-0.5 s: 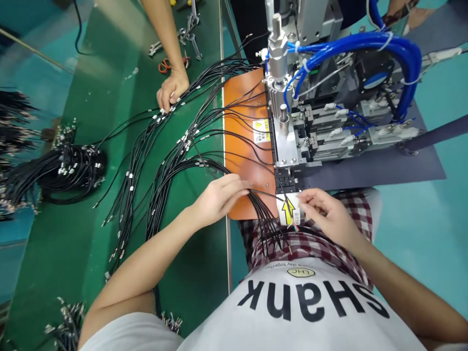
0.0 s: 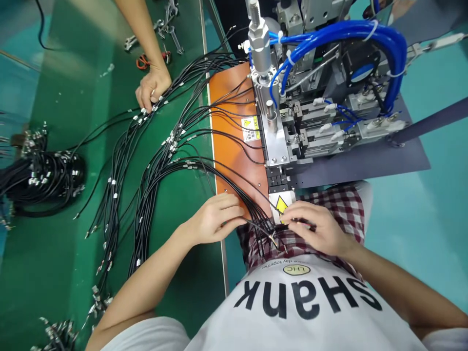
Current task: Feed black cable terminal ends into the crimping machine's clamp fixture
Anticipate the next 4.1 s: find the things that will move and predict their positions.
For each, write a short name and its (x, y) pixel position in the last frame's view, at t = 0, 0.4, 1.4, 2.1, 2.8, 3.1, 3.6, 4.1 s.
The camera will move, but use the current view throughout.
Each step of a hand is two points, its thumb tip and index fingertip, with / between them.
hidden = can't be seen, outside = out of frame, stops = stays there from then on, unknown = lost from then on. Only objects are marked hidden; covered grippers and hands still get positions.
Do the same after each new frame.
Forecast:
black cable with metal terminal end: (218, 163) (210, 172) (221, 175) stops
left hand: (242, 223)/(242, 219) (253, 197)/(253, 194) (282, 199)/(286, 199) (280, 194)/(281, 194) (282, 193)/(284, 188) (286, 194)/(282, 191) (284, 200)/(282, 196) (283, 194)/(282, 192)
right hand: (289, 226)/(280, 225) (296, 232)/(287, 226) (292, 188)/(291, 192) (291, 201)/(282, 195) (284, 193)/(287, 196) (284, 196)/(286, 198) (285, 199)/(287, 203) (285, 195)/(286, 198)

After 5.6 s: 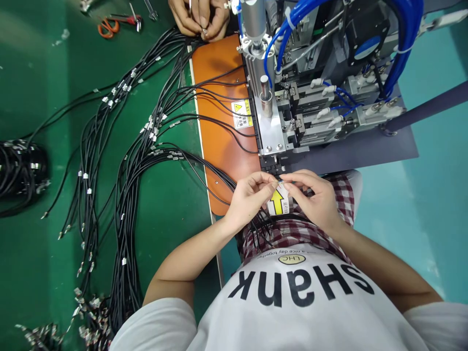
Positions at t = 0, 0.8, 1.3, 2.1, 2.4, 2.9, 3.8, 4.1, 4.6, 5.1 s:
left hand: (281, 184)/(277, 186) (279, 186)/(280, 184) (269, 172)/(276, 168) (268, 172)/(280, 168) (268, 173)/(279, 167) (267, 173)/(278, 169) (268, 172)/(277, 170) (269, 173)/(276, 171) (267, 175)/(275, 170) (260, 179)/(268, 171)
right hand: (289, 185)/(283, 179) (287, 180)/(287, 185) (286, 164)/(288, 168) (287, 163)/(288, 168) (287, 164)/(289, 169) (287, 173)/(286, 175) (289, 163)/(286, 165) (287, 164)/(285, 166) (288, 164)/(286, 166) (289, 161)/(288, 169)

